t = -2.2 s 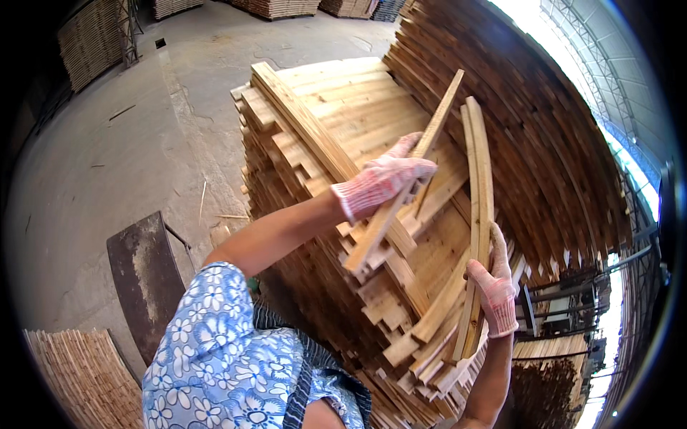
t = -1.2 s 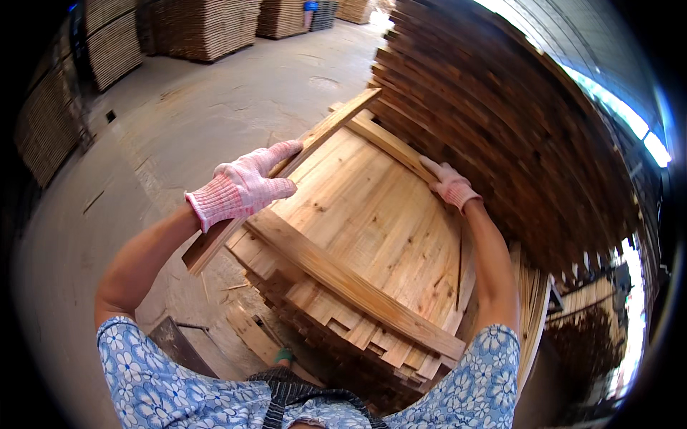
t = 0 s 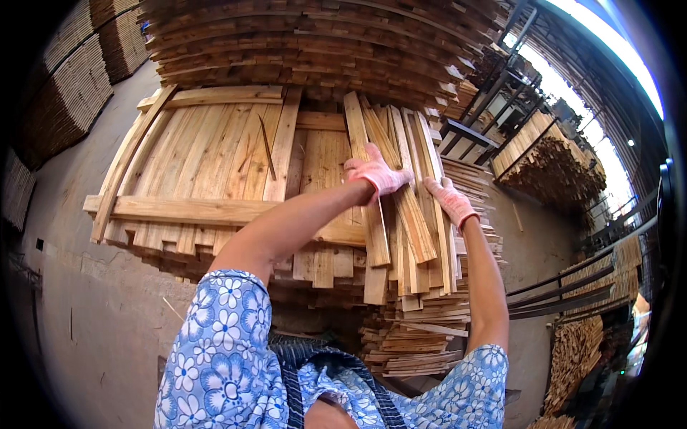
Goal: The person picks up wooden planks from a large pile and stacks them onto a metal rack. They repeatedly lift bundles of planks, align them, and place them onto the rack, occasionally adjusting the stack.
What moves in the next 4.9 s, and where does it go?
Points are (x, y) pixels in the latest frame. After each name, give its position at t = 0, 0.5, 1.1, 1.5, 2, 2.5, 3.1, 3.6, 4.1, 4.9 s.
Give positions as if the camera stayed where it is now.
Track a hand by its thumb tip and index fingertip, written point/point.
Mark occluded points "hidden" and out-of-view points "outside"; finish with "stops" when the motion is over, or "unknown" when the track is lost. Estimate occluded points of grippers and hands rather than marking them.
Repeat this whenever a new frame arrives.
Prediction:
pair of pale wooden planks: (368, 180) (340, 183) (314, 190) (295, 183) (292, 185) (292, 185) (292, 185) (292, 185) (292, 185) hidden
bunch of wooden planks: (438, 198) (436, 197) (423, 192) (336, 191) (312, 190) (312, 190) (312, 190) (312, 190) (312, 190) hidden
flat wooden plank: hidden hidden hidden (380, 206) (380, 206) (367, 202) (332, 203) (339, 200) (339, 200) hidden
pair of pale wooden planks: hidden hidden hidden hidden hidden (400, 209) (400, 209) (376, 192) (350, 190) (365, 190)
light wooden plank: hidden hidden hidden hidden hidden hidden hidden (416, 208) (416, 208) (380, 194)
yellowish wooden plank: hidden hidden hidden hidden hidden (421, 201) (424, 194) (431, 197) (451, 192) (432, 196)
left hand: (410, 174)/(360, 148) (306, 146)/(333, 140) (318, 170)/(312, 141) (306, 160)/(305, 144) (361, 167)/(362, 144) (387, 164)/(369, 128) (358, 159)/(349, 145) (393, 158)/(361, 138) (362, 166)/(352, 135) (388, 169)/(381, 146)
right hand: (426, 181)/(444, 178) (420, 177)/(436, 167) (414, 160)/(411, 146) (334, 177)/(326, 169) (394, 176)/(421, 158) (413, 169)/(431, 153) (411, 183)/(432, 158) (414, 187)/(434, 160) (449, 179)/(450, 171) (420, 190)/(422, 163)

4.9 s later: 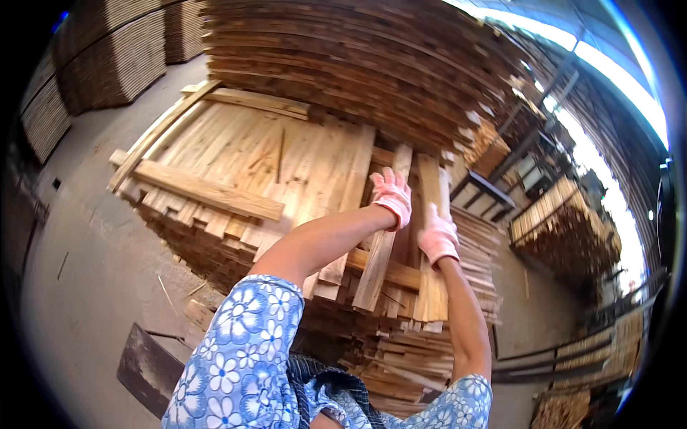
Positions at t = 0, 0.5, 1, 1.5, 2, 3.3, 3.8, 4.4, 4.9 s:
light wooden plank: (385, 227) (333, 210) (382, 220) (377, 211) (377, 231) hidden hidden hidden hidden
yellowish wooden plank: (433, 238) (390, 228) (429, 251) (390, 228) (374, 234) stops
large bundle of wooden planks: hidden hidden hidden hidden hidden (372, 411) (371, 407) (369, 408) (340, 402)
left hand: (396, 204)/(395, 181) (370, 182)/(359, 162) (355, 312)/(377, 282) (355, 290)/(368, 277) (347, 326)/(367, 316) (327, 391)/(326, 377) (349, 404)/(347, 389) (351, 405)/(352, 390) (332, 391)/(324, 387)
right hand: (423, 231)/(431, 205) (382, 208)/(399, 193) (414, 215)/(421, 199) (386, 213)/(392, 194) (409, 292)/(418, 266) (371, 412)/(362, 425) (368, 413)/(360, 422) (370, 410)/(364, 414) (346, 407)/(336, 408)

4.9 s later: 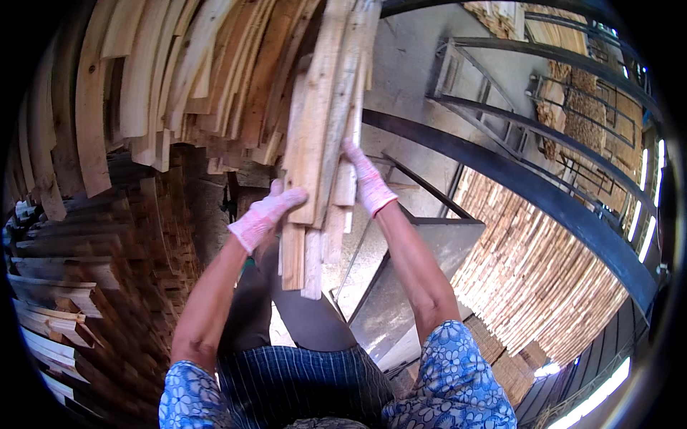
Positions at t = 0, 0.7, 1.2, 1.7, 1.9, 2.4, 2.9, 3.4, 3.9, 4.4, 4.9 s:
large bundle of wooden planks: (325, 145) (380, 237) (388, 373) (328, 357) (296, 353) (371, 425) hidden hidden hidden hidden hidden
left hand: (297, 188)/(288, 177) (368, 275)/(360, 260) outside/(398, 378) outside/(354, 355) (320, 422)/(331, 355) outside unknown
right hand: (343, 139)/(337, 140) (415, 238)/(404, 198) (452, 369)/(432, 273) (358, 266)/(338, 187) (315, 278)/(327, 192) (414, 351)/(380, 233) unknown

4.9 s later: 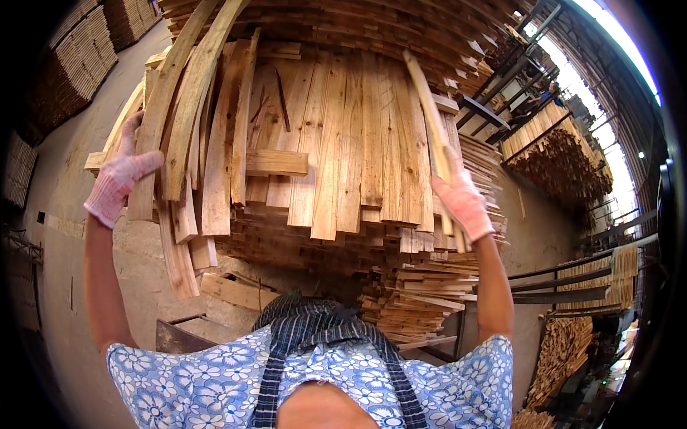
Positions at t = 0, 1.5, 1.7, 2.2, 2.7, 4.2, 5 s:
large bundle of wooden planks: (188, 134) (181, 127) (181, 127) (181, 127) (181, 127) (156, 170) (168, 146)
bunch of yellowish wooden slats: (438, 145) (416, 159) (459, 172) (409, 168) hidden hidden hidden
pair of narrow wooden planks: hidden (329, 149) (329, 155) (320, 146) (416, 172) hidden (431, 169)
thin wooden strip: hidden hidden hidden hidden hidden (286, 114) (467, 176)
left hand: (154, 159)/(146, 118) (331, 186)/(305, 144) (322, 197)/(301, 153) (329, 165)/(308, 133) (430, 161)/(414, 140) (172, 123)/(148, 111) (149, 127)/(142, 115)
right hand: (428, 185)/(442, 152) (416, 161)/(430, 130) (452, 183)/(450, 169) (404, 151)/(417, 135) (442, 145)/(455, 124) (258, 84)/(274, 72) (453, 184)/(471, 148)

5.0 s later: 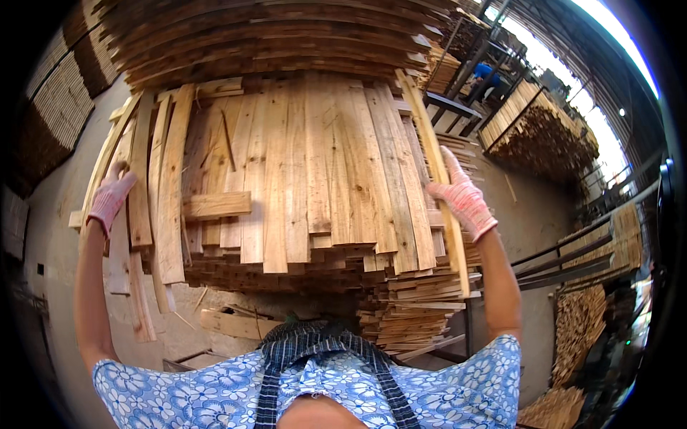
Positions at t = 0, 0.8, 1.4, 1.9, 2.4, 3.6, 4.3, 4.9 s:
large bundle of wooden planks: (148, 193) (124, 209) (115, 219) (131, 206) (145, 193) (107, 207) (93, 203) (95, 200)
thin wooden strip: (439, 177) (403, 171) hidden hidden hidden hidden hidden hidden
pair of yellowish wooden slats: hidden hidden (223, 171) (356, 152) (447, 159) (445, 171) hidden hidden
pair of flat wooden planks: hidden hidden hidden hidden hidden hidden (242, 208) (211, 175)
left hand: (129, 175)/(121, 164) (127, 176)/(113, 149) (146, 168)/(132, 136) (154, 176)/(138, 133) (148, 177)/(134, 140) (129, 147)/(119, 131) (118, 182)/(114, 147) (126, 168)/(116, 140)
right hand: (425, 188)/(439, 148) (378, 154)/(381, 136) (200, 140)/(206, 140) (340, 156)/(351, 119) (439, 140)/(436, 121) (434, 149)/(427, 138) (205, 135)/(213, 111) (167, 119)/(166, 95)

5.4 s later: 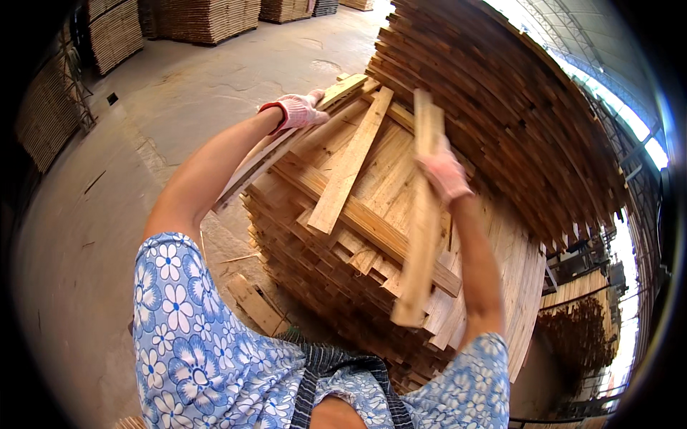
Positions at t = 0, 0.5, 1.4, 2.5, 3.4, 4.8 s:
pair of flat wooden planks: (426, 209) (497, 277) (513, 229) (508, 225) stops
pair of long wooden slats: hidden (270, 145) (381, 176) (403, 351) (421, 348) (465, 314)
left hand: (326, 120)/(321, 96) (311, 123)/(308, 95) (397, 177)/(399, 154) (402, 342)/(404, 342) (425, 336)/(426, 335) (442, 314)/(465, 294)
right hand: (423, 164)/(425, 151) (497, 287)/(506, 260) (499, 222)/(491, 199) (517, 298)/(520, 286) (507, 284)/(513, 281) (470, 335)/(476, 313)

